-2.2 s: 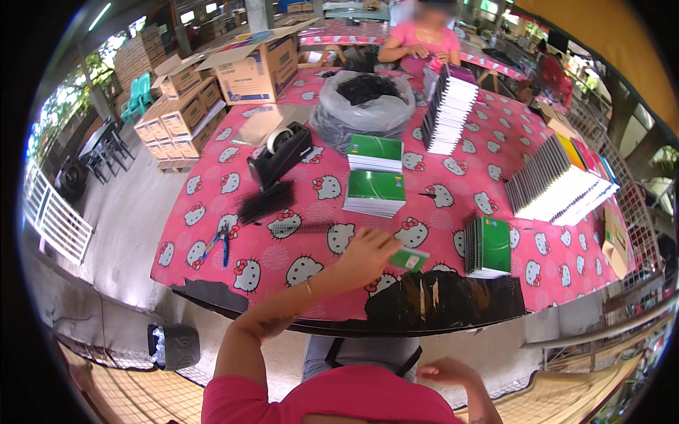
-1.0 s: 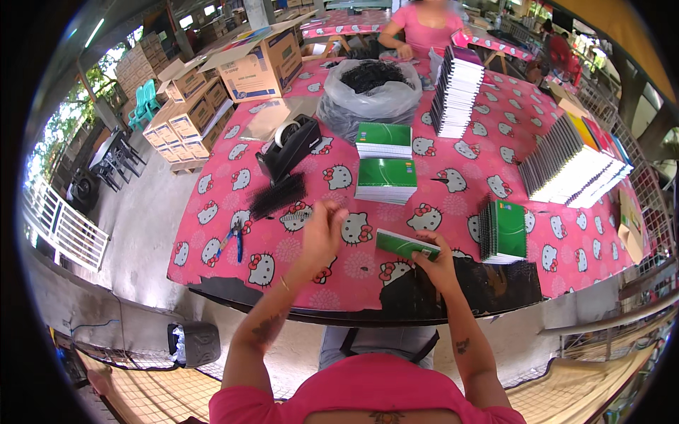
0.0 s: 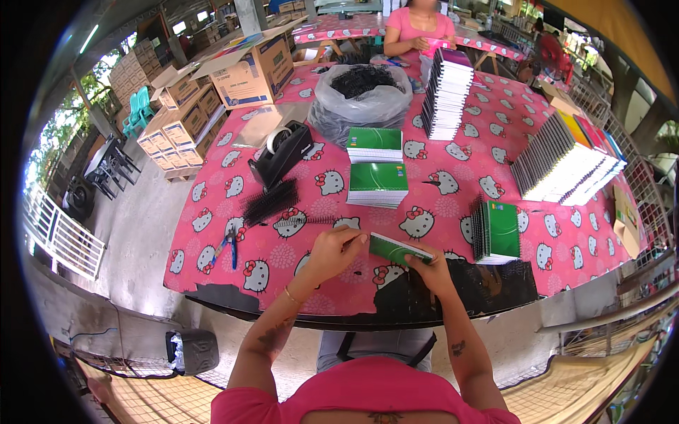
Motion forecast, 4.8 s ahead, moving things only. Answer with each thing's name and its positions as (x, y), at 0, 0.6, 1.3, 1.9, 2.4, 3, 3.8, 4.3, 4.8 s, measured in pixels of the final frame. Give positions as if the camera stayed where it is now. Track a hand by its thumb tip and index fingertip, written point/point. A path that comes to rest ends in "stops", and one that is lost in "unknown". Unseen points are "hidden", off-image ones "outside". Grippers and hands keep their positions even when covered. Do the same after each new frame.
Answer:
green notebook: (400, 250) (411, 257) (415, 261) (404, 263) (412, 264) (419, 267) (404, 246) (390, 241) (395, 247)
left hand: (361, 238)/(363, 232) (384, 254)/(383, 228) (405, 280)/(396, 240) (389, 250)/(387, 237) (402, 281)/(392, 235) (420, 265)/(406, 220) (430, 277)/(433, 235) (412, 273)/(424, 244) (417, 257)/(417, 248)
right hand: (406, 259)/(403, 247) (416, 264)/(415, 253) (421, 266)/(420, 263) (415, 264)/(417, 266) (416, 268)/(416, 264) (418, 264)/(413, 262) (422, 262)/(418, 249) (412, 261)/(412, 250) (416, 258)/(415, 248)

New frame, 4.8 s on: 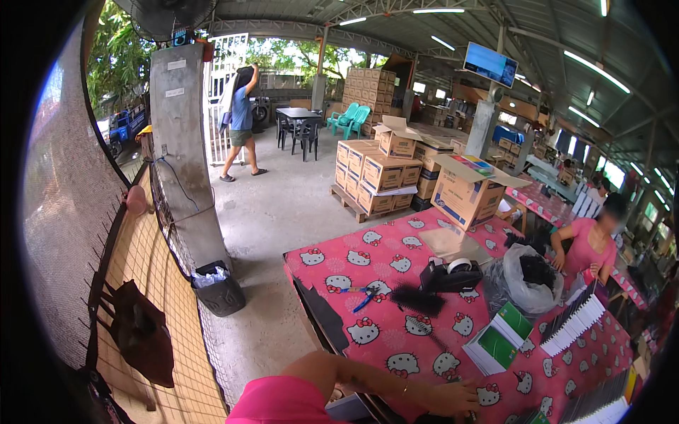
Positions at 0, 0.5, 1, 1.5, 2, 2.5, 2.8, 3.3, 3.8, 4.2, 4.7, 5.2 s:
green notebook: (460, 399) (462, 406) (464, 414) (462, 416) outside outside stops
green notebook: (498, 347) (498, 347) (498, 347) (498, 347) (498, 347) (500, 347) (490, 394) (459, 408) stops
black spiral coil: hidden hidden hidden hidden hidden hidden hidden (443, 330) (454, 374) stops
left hand: (467, 416)/(474, 410) (458, 416)/(466, 412) (466, 416)/(475, 410) (462, 415)/(469, 409) outside/(525, 423) (482, 359)/(496, 357) (476, 389)/(494, 387) (441, 336)/(448, 330) (452, 380)/(460, 376) (457, 378)/(457, 376) (461, 375)/(457, 375) (458, 382)/(460, 377)
right hand: (462, 417)/(468, 410) (466, 423)/(473, 418) (463, 420)/(471, 414) (465, 416)/(472, 414) outside outside outside/(517, 422) (460, 416)/(467, 411) stops

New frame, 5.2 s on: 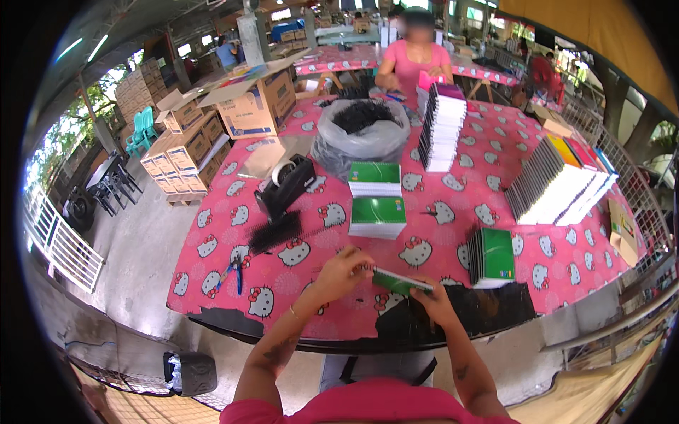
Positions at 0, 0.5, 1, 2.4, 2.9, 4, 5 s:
green notebook: (401, 282) (407, 291) (418, 289) (411, 286) (398, 283) (412, 294) (416, 300)
black spiral coil: (363, 265) (373, 263) (389, 257) (399, 273) hidden hidden hidden
left hand: (372, 270)/(371, 265) (392, 282)/(388, 262) (404, 306)/(394, 265) (419, 324)/(415, 288) (421, 318)/(419, 277) (411, 294)/(413, 283) (414, 301)/(417, 290)
right hand: (412, 292)/(408, 281) (419, 295)/(416, 283) (422, 294)/(421, 280) (414, 295)/(411, 282) (408, 295)/(406, 278) (422, 293)/(424, 284) (427, 300)/(426, 294)

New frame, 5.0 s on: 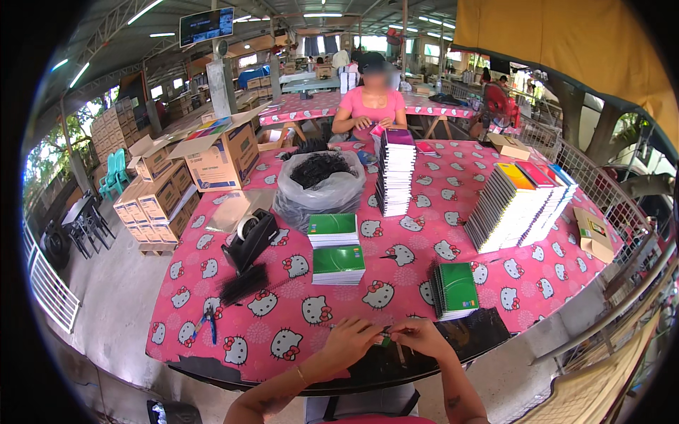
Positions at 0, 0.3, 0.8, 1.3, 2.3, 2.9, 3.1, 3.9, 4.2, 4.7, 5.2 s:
green notebook: (381, 338) (380, 340) (382, 339) (440, 296) (473, 284) (463, 287) (459, 287) (460, 288) (460, 277) (458, 279) (455, 283)
left hand: (379, 340)/(381, 329) (378, 342)/(379, 332) (376, 341)/(381, 329) (341, 282)/(341, 267) (332, 282)/(337, 269) (442, 303)/(428, 282) (442, 282)/(435, 281) (466, 264)/(451, 241) (465, 264)/(450, 266) (453, 258)/(442, 244) (451, 279)/(433, 277)
right hand: (394, 338)/(391, 332) (392, 341)/(390, 335) (393, 329)/(394, 324) (447, 303)/(460, 277) (478, 283)/(488, 267) (472, 280)/(485, 266) (467, 281)/(470, 277) (471, 290)/(481, 276) (445, 293)/(452, 288) (441, 290)/(449, 288) (464, 276)/(463, 275)

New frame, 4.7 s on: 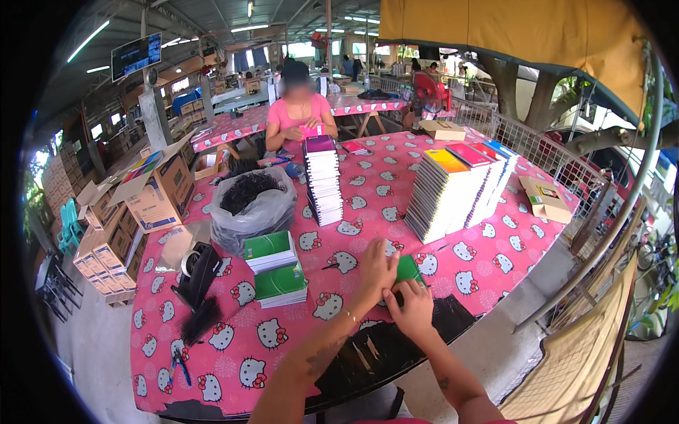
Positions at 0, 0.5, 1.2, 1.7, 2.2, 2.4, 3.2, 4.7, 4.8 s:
green notebook: (280, 281) (280, 281) (280, 281) (280, 281) (280, 281) (280, 281) (284, 282) (328, 340) (330, 342)
black spiral coil: hidden hidden hidden hidden hidden hidden hidden (261, 335) (277, 337)
left hand: (397, 255)/(383, 243) (402, 276)/(384, 276) (431, 333)/(429, 319) (424, 310)/(416, 316) (388, 280)/(386, 277) (400, 281)/(398, 278) (287, 301)/(285, 287) (272, 338)/(265, 333) (297, 343)/(290, 333)
right hand: (389, 291)/(398, 287) (413, 270)/(414, 268) (392, 255)/(394, 242) (376, 268)/(386, 261) (414, 269)/(417, 267) (412, 271)/(409, 270) (357, 326)/(355, 310) (336, 345)/(329, 335) (336, 347)/(329, 335)

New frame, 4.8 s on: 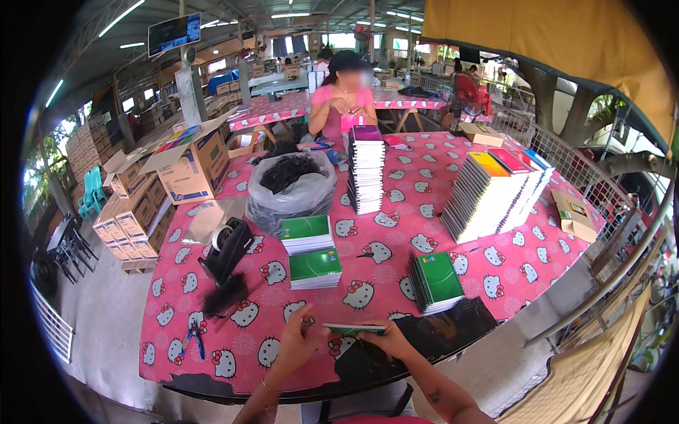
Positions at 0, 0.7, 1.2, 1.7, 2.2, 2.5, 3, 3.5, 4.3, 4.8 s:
green notebook: (354, 330) (344, 333) (342, 336) (347, 333) (343, 325) (343, 323) (349, 320) (350, 321) (350, 320) (350, 328)
black spiral coil: (302, 319) hidden hidden hidden hidden (298, 315) (306, 319) (308, 316) (314, 304) (324, 309)
left hand: (322, 327)/(315, 317) (325, 341)/(321, 330) (322, 342)/(319, 333) (326, 340)/(325, 334) (324, 330)/(322, 323) (306, 321)/(305, 310) (313, 323)/(311, 315) (317, 318)/(314, 311) (342, 344)/(322, 314) (347, 339)/(321, 305)
right hand: (360, 335)/(354, 322) (521, 368)/(514, 370) (435, 338)/(436, 335) (405, 369)/(393, 351) (353, 325)/(351, 306) (351, 327)/(347, 318) (356, 324)/(352, 314) (358, 325)/(354, 316) (356, 324)/(353, 315) (350, 331)/(348, 322)

